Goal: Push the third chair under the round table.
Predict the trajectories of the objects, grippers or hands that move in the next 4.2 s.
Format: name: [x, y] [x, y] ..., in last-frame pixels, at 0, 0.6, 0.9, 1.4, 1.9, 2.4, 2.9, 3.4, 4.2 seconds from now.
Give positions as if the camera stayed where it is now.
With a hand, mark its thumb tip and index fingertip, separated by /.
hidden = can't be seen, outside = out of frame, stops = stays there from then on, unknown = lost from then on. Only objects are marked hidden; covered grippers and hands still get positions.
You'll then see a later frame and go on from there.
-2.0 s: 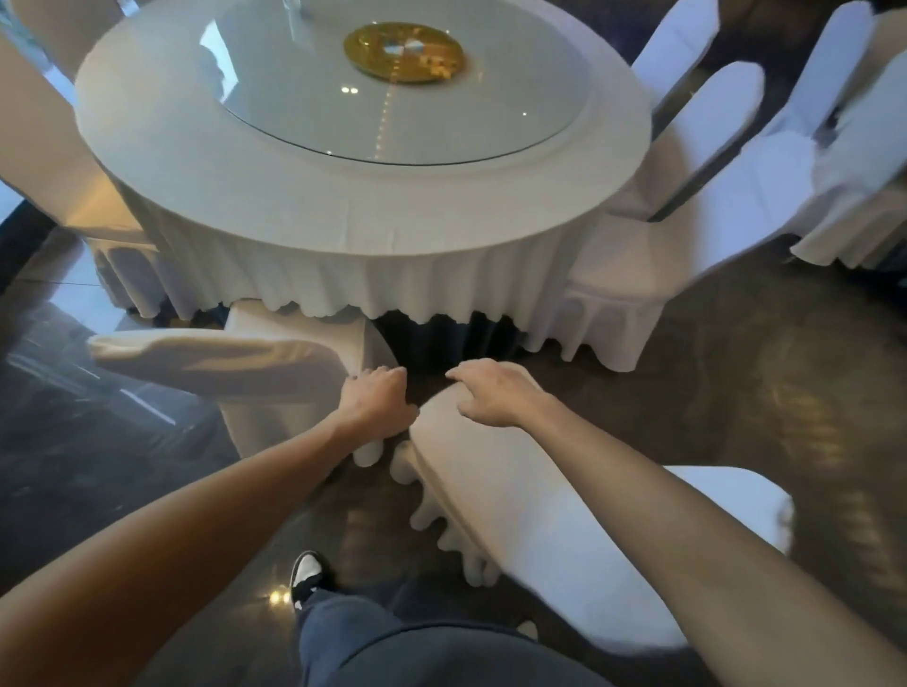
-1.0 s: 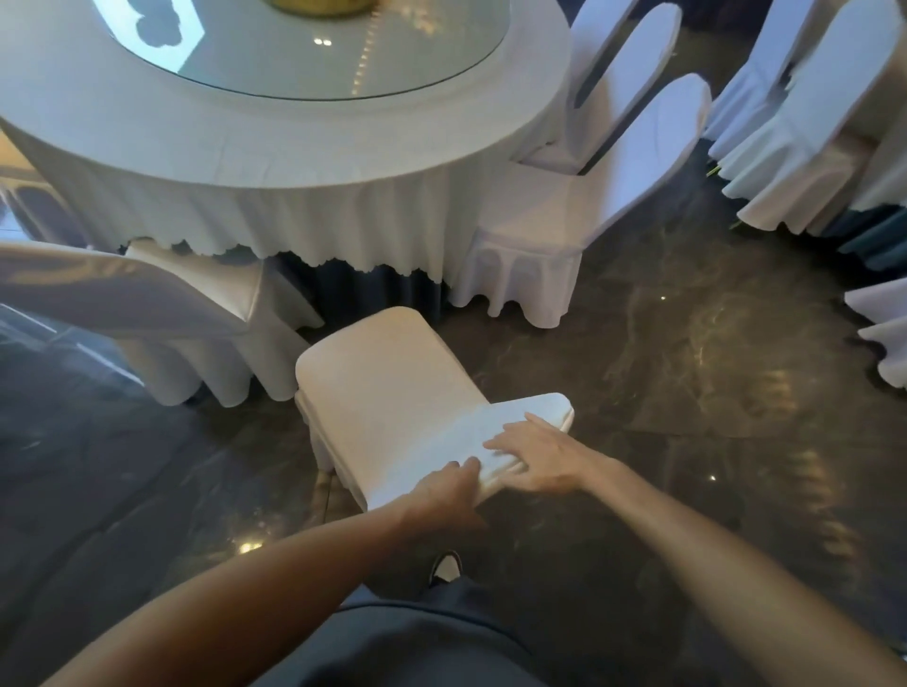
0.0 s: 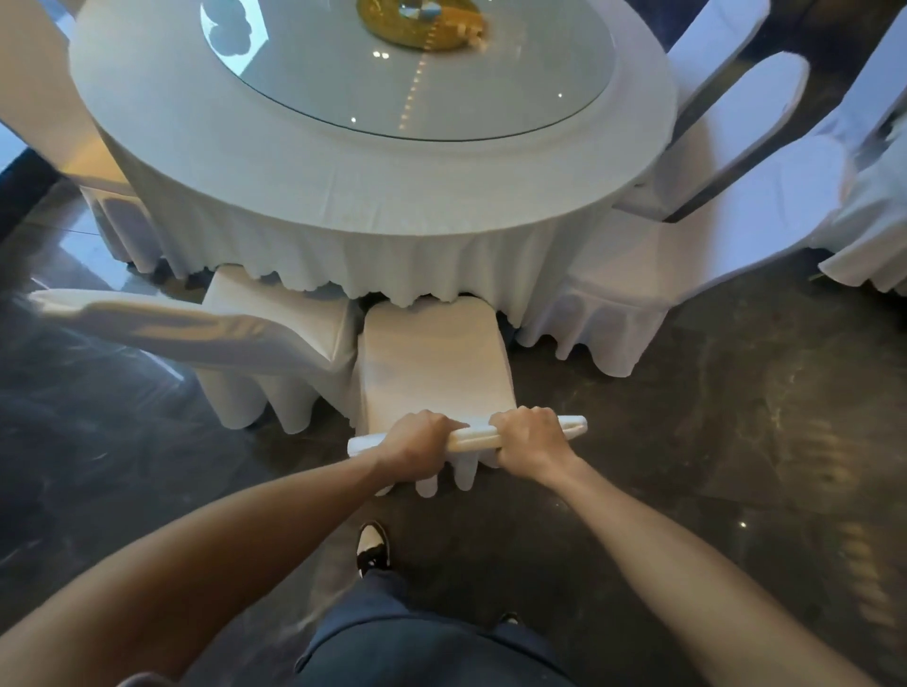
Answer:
white-covered banquet chair: [442, 397] [421, 343] [427, 331] [422, 326] [419, 322] [408, 322] [396, 324] stops
white-covered banquet chair: [248, 340] [248, 340] [248, 340] [248, 340] [250, 326] [241, 317] [222, 303] [211, 292] [185, 274]
left hand: [438, 455]/[469, 444] [385, 357]/[414, 346] [400, 333]/[425, 319] [381, 319]/[397, 306] [297, 312]/[294, 298] [208, 305]/[221, 307] [191, 296]/[205, 297] [192, 291]/[204, 294] [199, 297]/[201, 299]
right hand: [500, 443]/[501, 434] [446, 355]/[447, 349] [452, 333]/[454, 326] [437, 325]/[436, 317] [371, 323]/[367, 308] [371, 329]/[375, 317] [345, 327]/[347, 318] [345, 317]/[348, 313] [338, 320]/[340, 313]

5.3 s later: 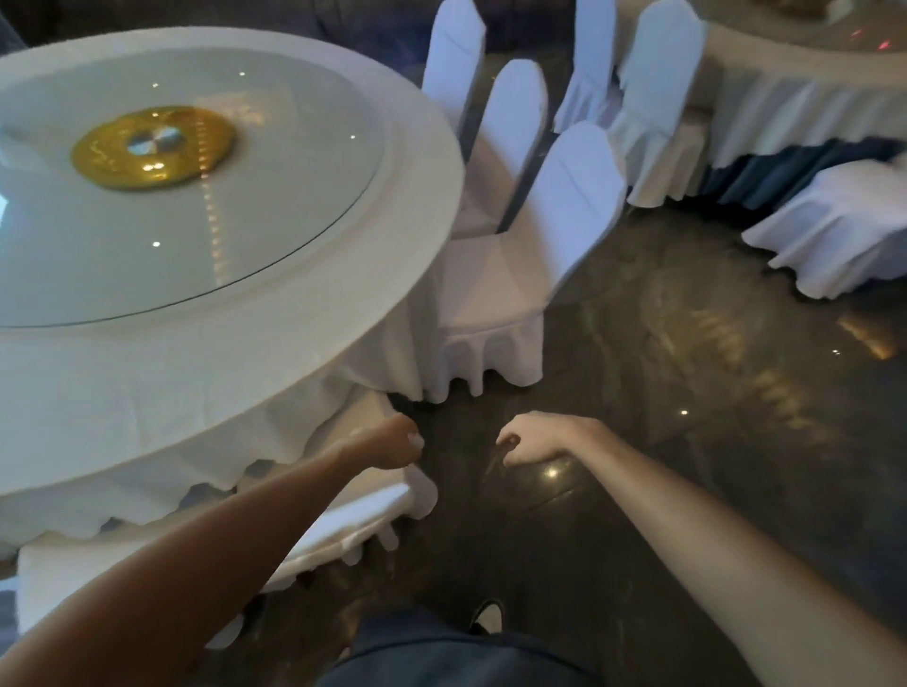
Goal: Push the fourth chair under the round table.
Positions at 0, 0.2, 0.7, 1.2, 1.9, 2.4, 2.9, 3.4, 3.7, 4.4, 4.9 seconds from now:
white-covered banquet chair: [524, 262] [524, 262] [524, 262] [524, 262] [524, 262] [517, 253] [517, 268] [511, 256] stops
white-covered banquet chair: [496, 156] [496, 156] [496, 156] [496, 156] [496, 156] [502, 145] [501, 144] [491, 139] stops
left hand: [419, 443]/[418, 429] [485, 373]/[475, 366] [574, 225]/[558, 214] [601, 124]/[577, 107] [561, 110]/[534, 112] [567, 121]/[566, 133] [578, 139]/[571, 144] [563, 125]/[558, 129] [556, 125]/[550, 131] [556, 126]/[549, 132] [531, 72]/[509, 78]
right hand: [509, 459]/[500, 441] [571, 389]/[557, 373] [628, 207]/[612, 200] [632, 111]/[617, 87] [573, 83]/[550, 69] [549, 100]/[538, 105] [545, 100]/[539, 106] [533, 93]/[529, 100] [527, 92]/[523, 99] [527, 93]/[523, 100] [517, 68]/[503, 71]

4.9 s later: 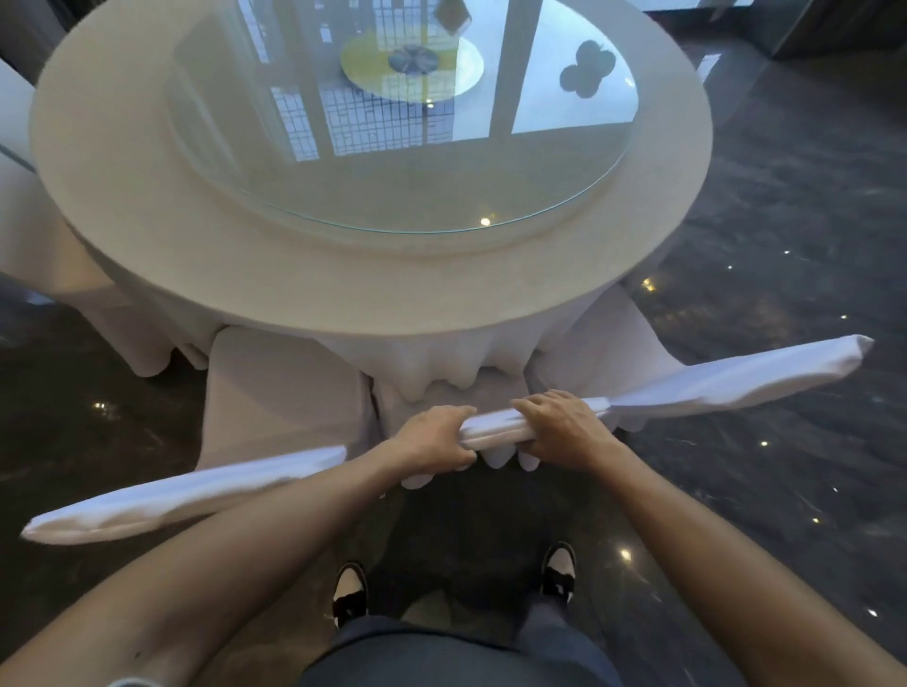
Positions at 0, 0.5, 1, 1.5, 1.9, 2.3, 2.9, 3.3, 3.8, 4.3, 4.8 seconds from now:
left hand: [472, 456]/[476, 412] [592, 431]/[585, 418] [583, 422]/[589, 410] [585, 416]/[590, 402] [584, 414]/[587, 394] [583, 411]/[586, 388] [583, 412]/[586, 391] [582, 414]/[587, 391] [598, 424]/[583, 401] [573, 430]/[569, 418] [579, 430]/[561, 409]
right hand: [522, 440]/[518, 410] [716, 412]/[705, 386] [750, 388]/[742, 386] [740, 382]/[736, 380] [728, 380]/[724, 376] [730, 391]/[725, 389] [732, 392]/[725, 390] [726, 390]/[718, 390] [724, 395]/[712, 390] [679, 409]/[664, 396] [663, 403]/[648, 397]

